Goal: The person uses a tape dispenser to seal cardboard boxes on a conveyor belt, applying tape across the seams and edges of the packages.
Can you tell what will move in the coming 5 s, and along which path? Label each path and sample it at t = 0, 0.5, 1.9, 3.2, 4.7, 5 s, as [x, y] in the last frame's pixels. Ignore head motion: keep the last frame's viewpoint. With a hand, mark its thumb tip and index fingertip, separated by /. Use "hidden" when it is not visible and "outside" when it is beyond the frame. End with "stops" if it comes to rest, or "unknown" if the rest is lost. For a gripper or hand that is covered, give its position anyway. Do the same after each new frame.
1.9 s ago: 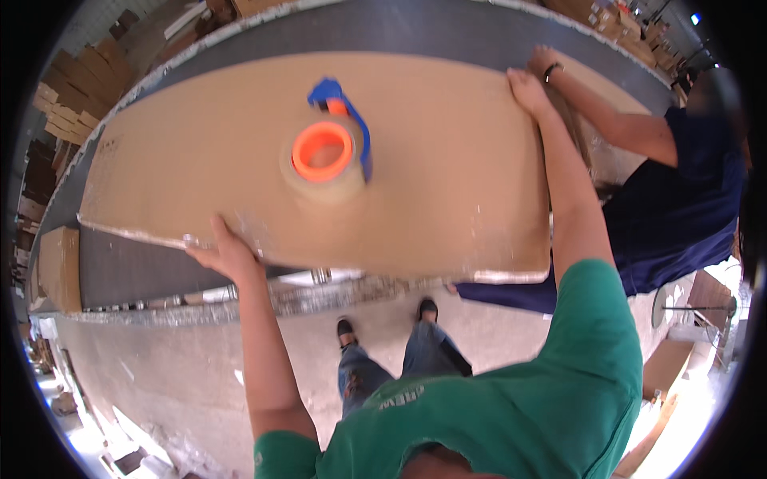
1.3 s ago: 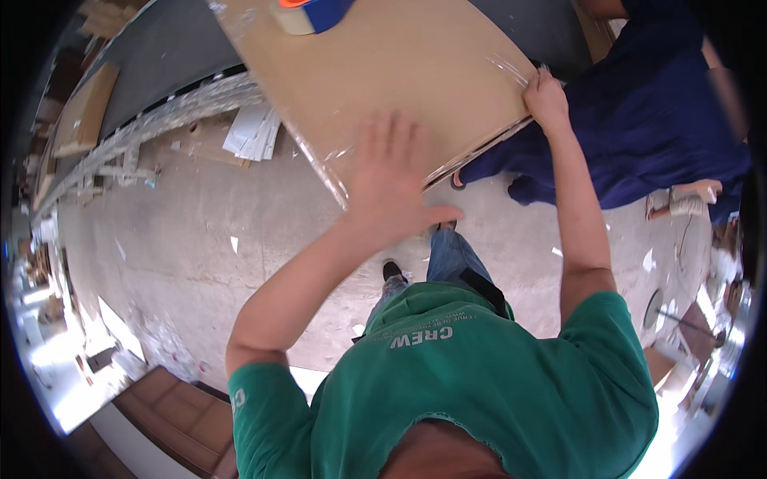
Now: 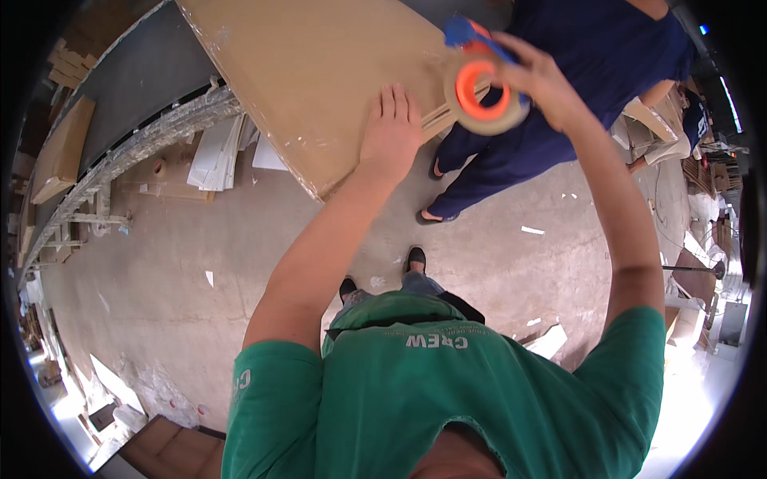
long flat cardboard box: [324, 60] [367, 69] [379, 34] [335, 101] [462, 132] [480, 141]
blue and orange tape dispenser: [484, 81] [472, 164] [494, 223] [499, 212] [343, 286] [355, 267]
left hand: [411, 135]/[406, 94] [444, 130]/[465, 84] [509, 113]/[509, 76] [231, 128]/[226, 122] [396, 221]/[447, 239] [435, 257]/[476, 265]
right hand: [494, 72]/[491, 48] [482, 164]/[482, 139] [521, 207]/[511, 198] [528, 200]/[506, 202] [387, 287]/[383, 267] [368, 284]/[394, 267]

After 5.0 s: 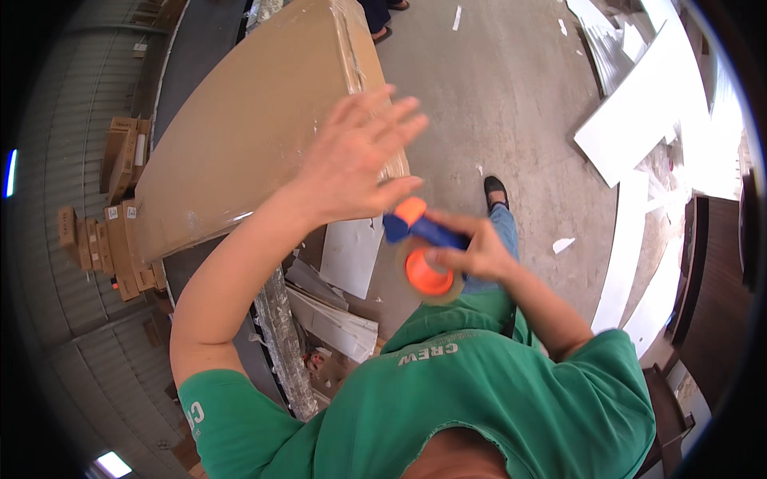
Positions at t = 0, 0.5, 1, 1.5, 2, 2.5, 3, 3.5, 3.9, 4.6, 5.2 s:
long flat cardboard box: [252, 138] [209, 132] [186, 157] [169, 174] [163, 177] [183, 172] [204, 175] [213, 228] [184, 254] [193, 219] [183, 210]
blue and orange tape dispenser: [424, 255] [511, 150] [228, 94] [181, 115] [181, 115] [181, 115] [182, 48] [155, 164] stops
left hand: [405, 173]/[419, 119] [392, 170]/[400, 127] [223, 178]/[208, 173] [154, 219]/[159, 228] [144, 240]/[150, 233] [209, 351]/[210, 339] [312, 323]/[335, 318] [271, 323]/[280, 306] [240, 303]/[219, 293] [240, 268]/[231, 262] [228, 265]/[218, 250]
right hand: [432, 255]/[429, 212] [529, 123]/[508, 126] [219, 78]/[219, 78] [229, 188]/[197, 157] [246, 192]/[221, 152] [265, 66]/[241, 65] [174, 50]/[170, 53] [197, 225]/[181, 226] [214, 270]/[202, 290] [252, 256]/[231, 267] [244, 212]/[248, 193]

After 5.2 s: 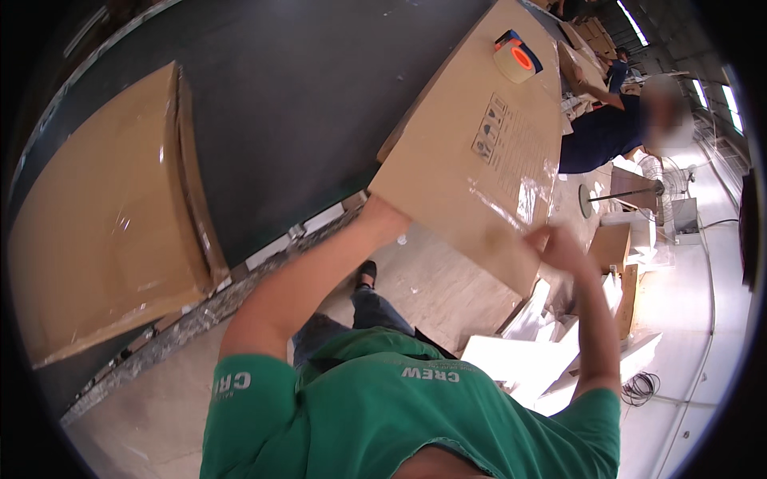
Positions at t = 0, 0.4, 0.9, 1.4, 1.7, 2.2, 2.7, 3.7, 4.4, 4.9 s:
long flat cardboard box: [497, 132] [481, 116] [485, 125] [510, 164] [505, 153] [501, 128] [498, 104] [561, 118] [549, 82] [571, 90]
blue and orange tape dispenser: [516, 57] [516, 57] [514, 71] [438, 116] [449, 114] [447, 86] [423, 58] [445, 70] [445, 70] [530, 68]
left hand: [425, 192]/[434, 169] [439, 197]/[435, 180] [439, 168]/[465, 169] [460, 155]/[483, 146] [458, 150]/[477, 143] [467, 139]/[474, 134] [467, 184]/[468, 179] [516, 144]/[532, 120] [539, 138]/[545, 122] [543, 146]/[551, 129]
right hand: [524, 244]/[526, 236] [535, 69]/[534, 71] [533, 73]/[526, 68] [463, 101]/[469, 87] [455, 112]/[463, 105] [455, 69]/[458, 63] [437, 51]/[440, 46] [532, 195]/[525, 191] [502, 68]/[500, 76] [527, 79]/[531, 71]

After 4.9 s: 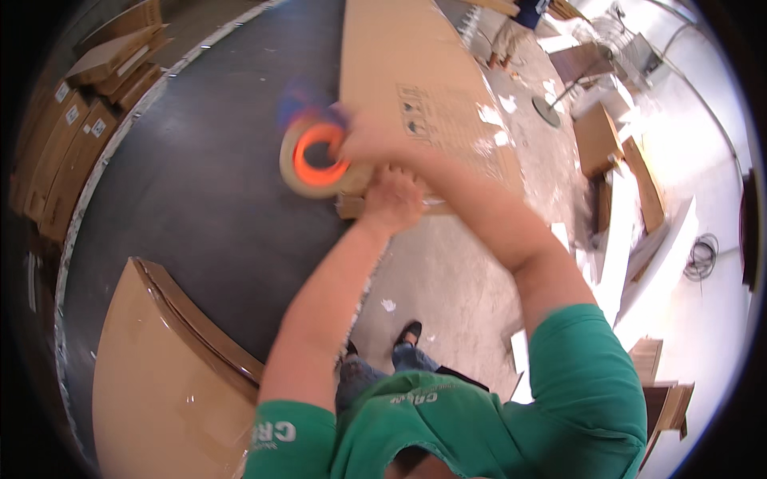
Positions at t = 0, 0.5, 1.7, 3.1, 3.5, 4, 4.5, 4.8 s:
long flat cardboard box: [413, 84] [435, 112] [462, 80] [495, 45] stops
blue and orange tape dispenser: [316, 146] [543, 220] [559, 182] [533, 141] [536, 145] [523, 128] [549, 127] [582, 164]
left hand: [429, 196]/[425, 161] [458, 190]/[462, 140] [446, 170]/[470, 136] [511, 120]/[521, 114] [519, 122]/[529, 117] [501, 85]/[504, 83] [521, 107]/[517, 108] [474, 151]/[477, 114]
right hand: [334, 148]/[337, 118] [556, 213]/[547, 200] [574, 179]/[550, 174] [550, 136]/[524, 136] [549, 136]/[516, 137] [542, 124]/[510, 126] [544, 129]/[532, 121] [580, 176]/[569, 163]

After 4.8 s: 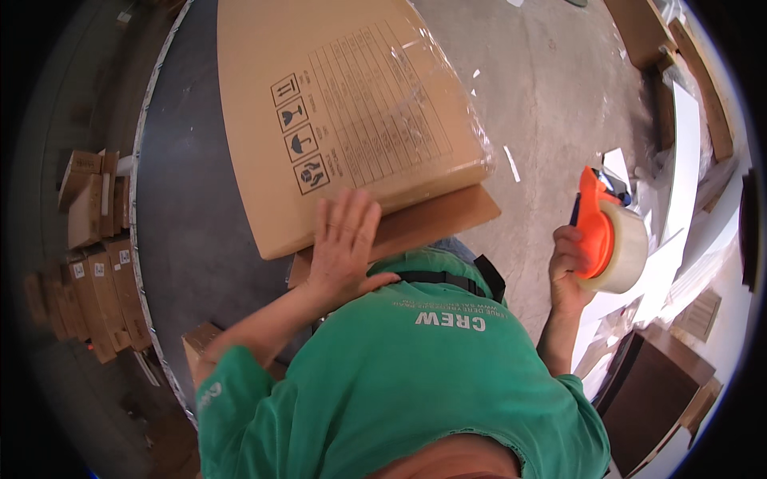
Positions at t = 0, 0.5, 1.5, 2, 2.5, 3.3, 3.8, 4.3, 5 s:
long flat cardboard box: [336, 102] [301, 97] [330, 54] [299, 70] [332, 11] [335, 39] outside outside outside
blue and orange tape dispenser: [608, 234] [556, 135] [459, 173] [349, 160] [394, 156] [505, 105] [587, 30] [582, 33] [482, 65]
left hand: [389, 265]/[376, 210] [399, 179]/[383, 137] [365, 152]/[348, 64] [325, 144]/[294, 96] [354, 111]/[335, 53] [252, 116]/[265, 105] [393, 23]/[363, 19] [383, 24]/[360, 24] outside
right hand: [603, 243]/[588, 218] [608, 128]/[578, 105] [447, 155]/[458, 137] [334, 162]/[362, 134] [377, 139]/[388, 124] [517, 104]/[499, 83] [603, 30]/[591, 29] [585, 21]/[576, 23] [500, 56]/[491, 55]

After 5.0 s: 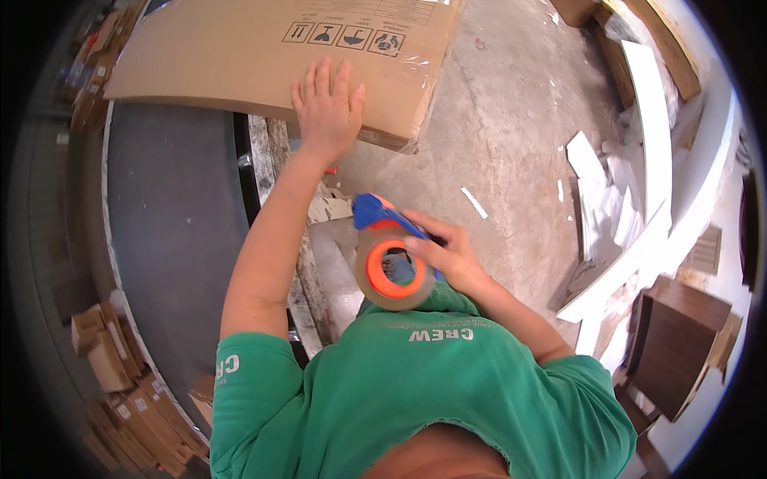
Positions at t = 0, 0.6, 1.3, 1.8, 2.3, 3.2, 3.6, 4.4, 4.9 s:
long flat cardboard box: [294, 42] [294, 25] [275, 13] [254, 6] [205, 29] stops
blue and orange tape dispenser: [391, 254] [447, 140] [472, 178] [468, 84] [345, 181] [215, 371] [258, 376] [272, 471] [343, 430]
left hand: [360, 94]/[346, 67] [348, 112]/[407, 67] [426, 34]/[432, 8] outside [296, 427]/[261, 444] [275, 379]/[244, 389] [264, 369]/[245, 373] [289, 443]/[271, 454] [282, 435]/[271, 443]
right hand: [408, 242]/[401, 215] [467, 139]/[457, 131] [489, 165]/[483, 160] [468, 64]/[458, 80] [328, 148]/[328, 165] [187, 377]/[192, 360] [259, 389]/[239, 363] outside/[251, 461] [339, 439]/[325, 419]

